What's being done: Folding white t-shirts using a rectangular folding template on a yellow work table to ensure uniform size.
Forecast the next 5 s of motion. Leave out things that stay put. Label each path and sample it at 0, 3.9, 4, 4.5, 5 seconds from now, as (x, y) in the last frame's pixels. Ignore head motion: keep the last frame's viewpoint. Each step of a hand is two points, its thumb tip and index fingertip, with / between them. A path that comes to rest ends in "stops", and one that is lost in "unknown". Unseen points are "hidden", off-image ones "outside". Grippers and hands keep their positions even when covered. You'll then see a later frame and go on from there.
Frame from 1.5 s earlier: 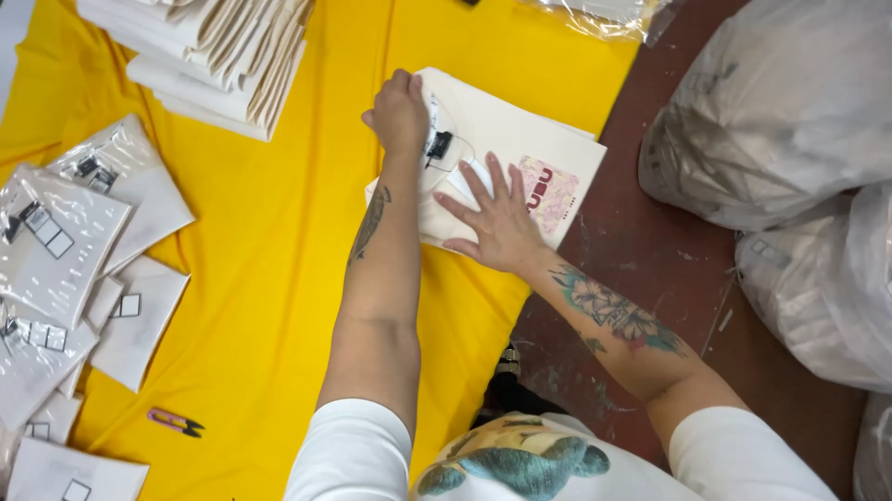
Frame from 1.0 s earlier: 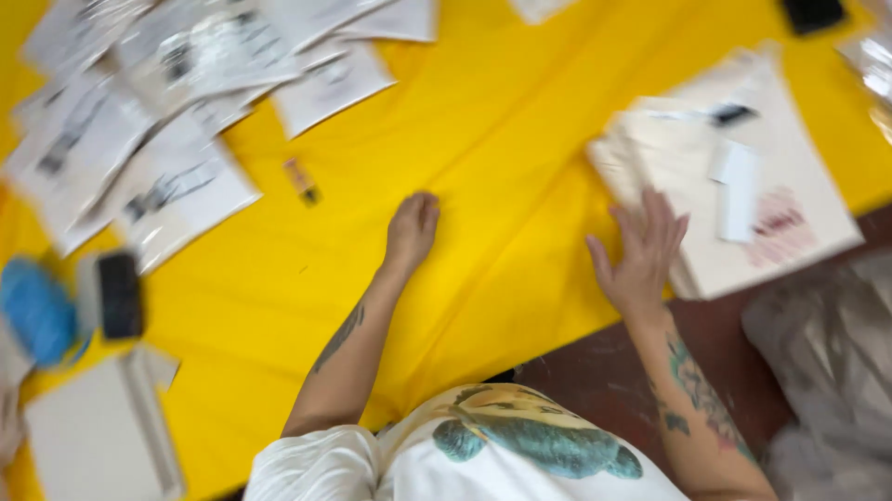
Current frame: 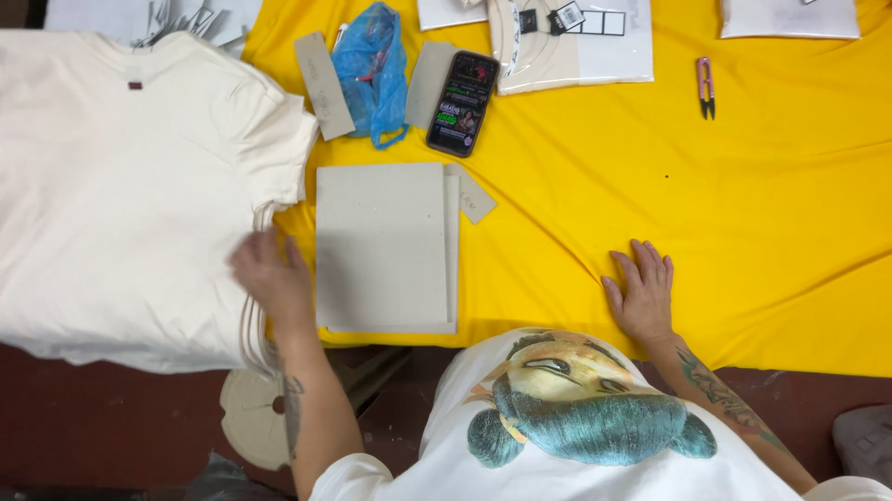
cream t-shirt with pink logo and hang tags: (132, 195) outside outside (699, 233) (654, 234)
left hand: (289, 243)/(274, 228) outside (695, 96)/(734, 72) (496, 338)/(511, 327) (491, 330)/(466, 320)
right hand: (603, 277)/(614, 252) outside outside (884, 372)/(876, 359) (830, 325)/(842, 321)

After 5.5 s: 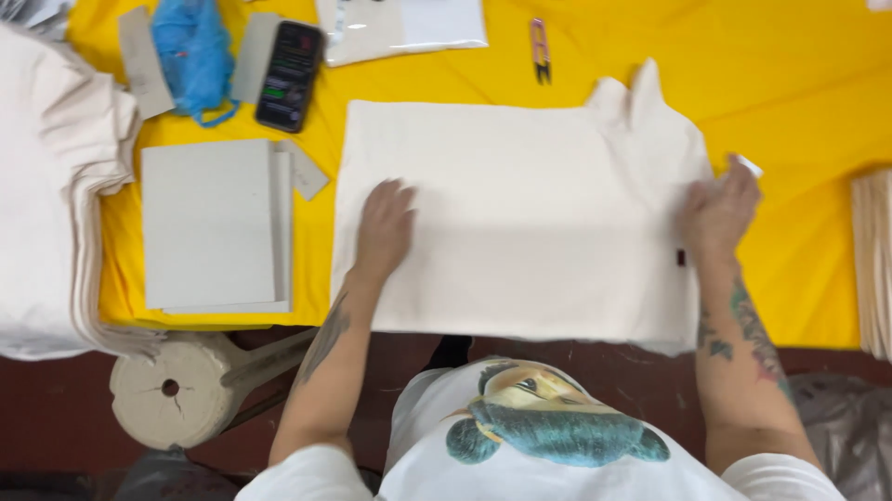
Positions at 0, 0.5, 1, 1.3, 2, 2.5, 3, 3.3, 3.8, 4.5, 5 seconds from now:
cream t-shirt with pink logo and hang tags: (523, 223) (522, 201) (522, 201) (522, 201) (522, 201) (522, 201) (649, 216) (798, 222) stops
grey rectangular cardboard folding template: (209, 223) (209, 223) (210, 218) (211, 222) (537, 252) (600, 260) (633, 251) (630, 246) (633, 248) (627, 250) (595, 300)
left hand: (410, 209)/(410, 189) (298, 180)/(264, 159) (263, 219)/(236, 204) (269, 217)/(249, 209) (552, 328)/(568, 320) (653, 224)/(657, 212) (688, 202)/(694, 191) (687, 201)/(701, 186) (720, 200)/(718, 186) (704, 193)/(710, 187) (669, 151)/(683, 135)
right hand: (702, 186)/(733, 155) (599, 182)/(625, 160) (592, 179)/(615, 156) (597, 181)/(618, 158) (597, 274)/(593, 257) (721, 315)/(739, 303) (736, 334)/(761, 315) (726, 332)/(735, 319) (649, 258)/(674, 224) (651, 258)/(667, 227) (652, 258)/(666, 228)

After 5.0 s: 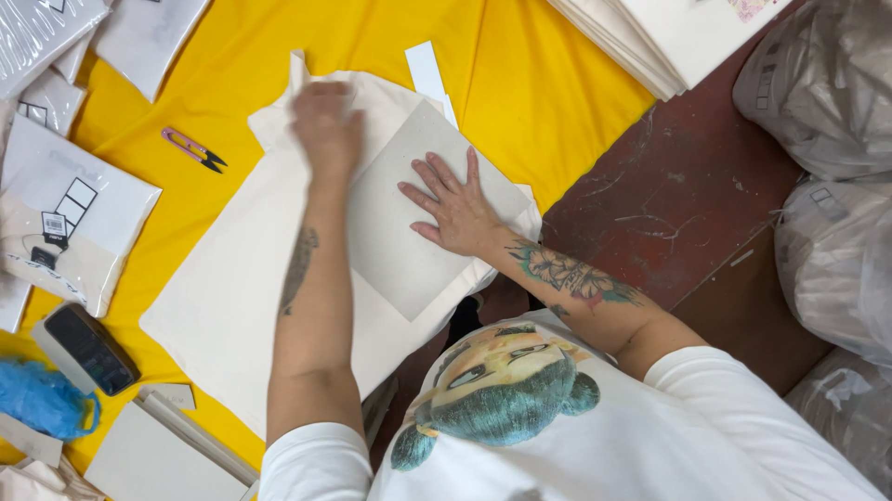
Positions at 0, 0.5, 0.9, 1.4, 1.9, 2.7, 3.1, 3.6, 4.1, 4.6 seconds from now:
cream t-shirt with pink logo and hang tags: (328, 257) (333, 294) (337, 338) (301, 344) (268, 387) (265, 403) (273, 388) (292, 361) (338, 341) (333, 359)
left hand: (355, 113)/(346, 93) (323, 160)/(306, 143) (421, 245)/(430, 224) (221, 298)/(225, 282) (196, 333)/(196, 306) (215, 403)/(210, 405) (206, 384)/(191, 393) (464, 355)/(452, 340) (507, 319)/(495, 324) (409, 255)/(444, 230)
right hand: (411, 227)/(401, 188) (409, 233)/(402, 186) (447, 182)/(433, 151) (431, 183)/(435, 182) (426, 192)/(423, 166) (427, 191)/(427, 178) (443, 189)/(439, 177) (425, 195)/(412, 201) (437, 209)/(437, 210) (438, 208)/(440, 197)

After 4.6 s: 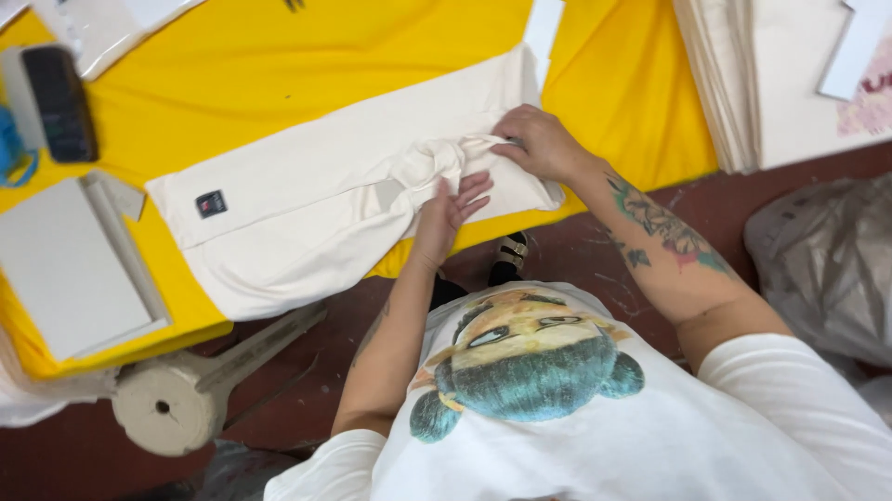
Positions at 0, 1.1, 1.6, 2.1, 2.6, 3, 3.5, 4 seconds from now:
cream t-shirt with pink logo and hang tags: (362, 195) (357, 186) (356, 180) stops
left hand: (440, 176)/(482, 172) (194, 263)/(207, 280) (206, 224)/(207, 220) (419, 137)/(411, 139) (414, 177)/(432, 153) (392, 173)/(399, 167) (305, 209)/(298, 195) (168, 224)/(142, 225)
right hand: (490, 148)/(496, 141) (501, 134)/(503, 131) (499, 133)/(501, 130) (498, 133)/(502, 127) (509, 127)/(505, 123) (503, 120)/(506, 122) stops

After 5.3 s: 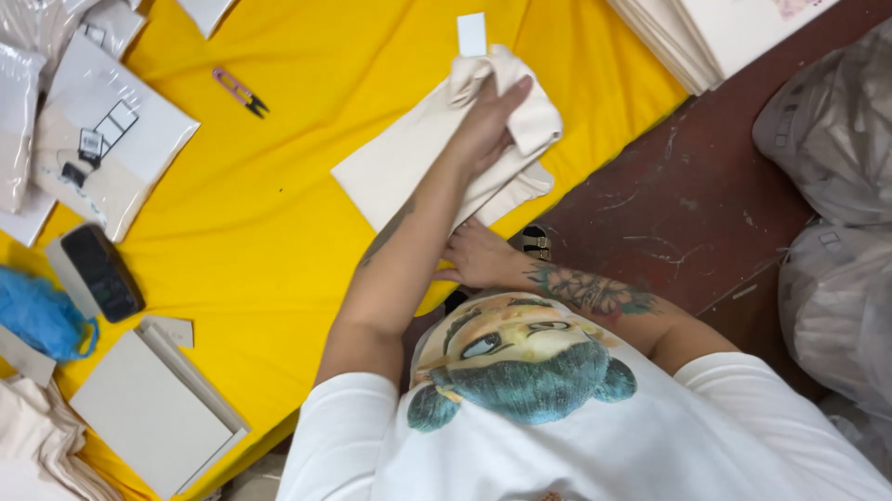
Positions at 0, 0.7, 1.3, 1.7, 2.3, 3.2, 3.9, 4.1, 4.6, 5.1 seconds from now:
cream t-shirt with pink logo and hang tags: (446, 156) (464, 146) (466, 149) (470, 147) (468, 138) (389, 193) (388, 203) (397, 191) (394, 194) (402, 202)
left hand: (529, 78)/(509, 66) (440, 251)/(433, 242) (437, 255)/(445, 238) (463, 269)/(465, 239) (399, 174)/(397, 164) (361, 275)/(357, 273) (346, 140)/(336, 139) (383, 111)/(365, 103) (383, 127)/(389, 125) (389, 146)/(410, 127)
right hand: (434, 280)/(438, 254) (572, 137)/(589, 137) (581, 86)/(595, 95) (474, 160)/(476, 119) (507, 108)/(515, 99) (459, 127)/(479, 102) (448, 199)/(452, 180) (447, 184)/(449, 175) (427, 163)/(432, 166) (489, 222)/(493, 220)

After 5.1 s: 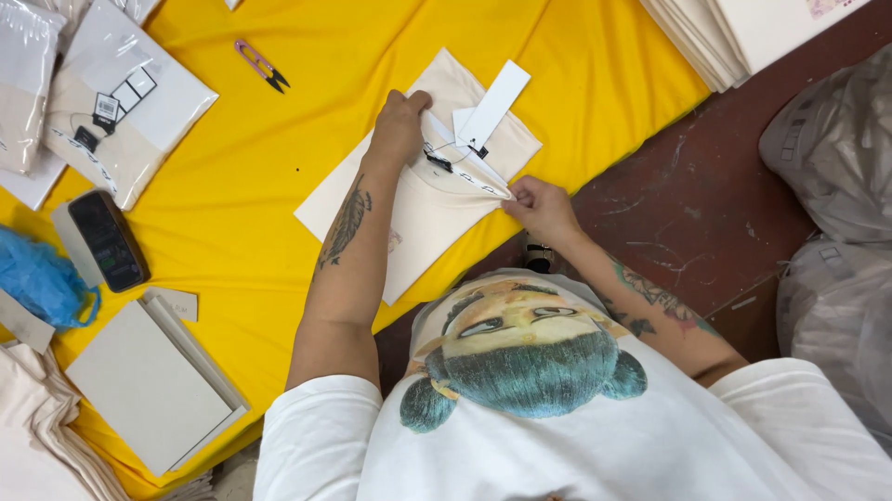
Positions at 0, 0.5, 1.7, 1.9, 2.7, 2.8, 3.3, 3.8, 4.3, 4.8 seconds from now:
cream t-shirt with pink logo and hang tags: (418, 178) (416, 171) (406, 178) (406, 173) (412, 178) (409, 181) (397, 188) (386, 198) (385, 191) (391, 191)
left hand: (408, 122)/(430, 105) (492, 172)/(493, 176) (426, 129)/(411, 126) (465, 128)/(439, 109) (455, 135)/(423, 148) (436, 144)/(422, 146) (402, 143)/(407, 150) (412, 132)/(413, 135) (424, 128)/(423, 130) (333, 213)/(329, 207)
right hand: (504, 204)/(509, 201) (498, 199)/(502, 190) (487, 171)/(491, 132) (493, 159)/(512, 102) (476, 113)/(486, 97) (462, 121)/(468, 106) (447, 176)/(431, 168) (422, 181)/(397, 161) (461, 186)/(433, 151) (450, 156)/(449, 126)

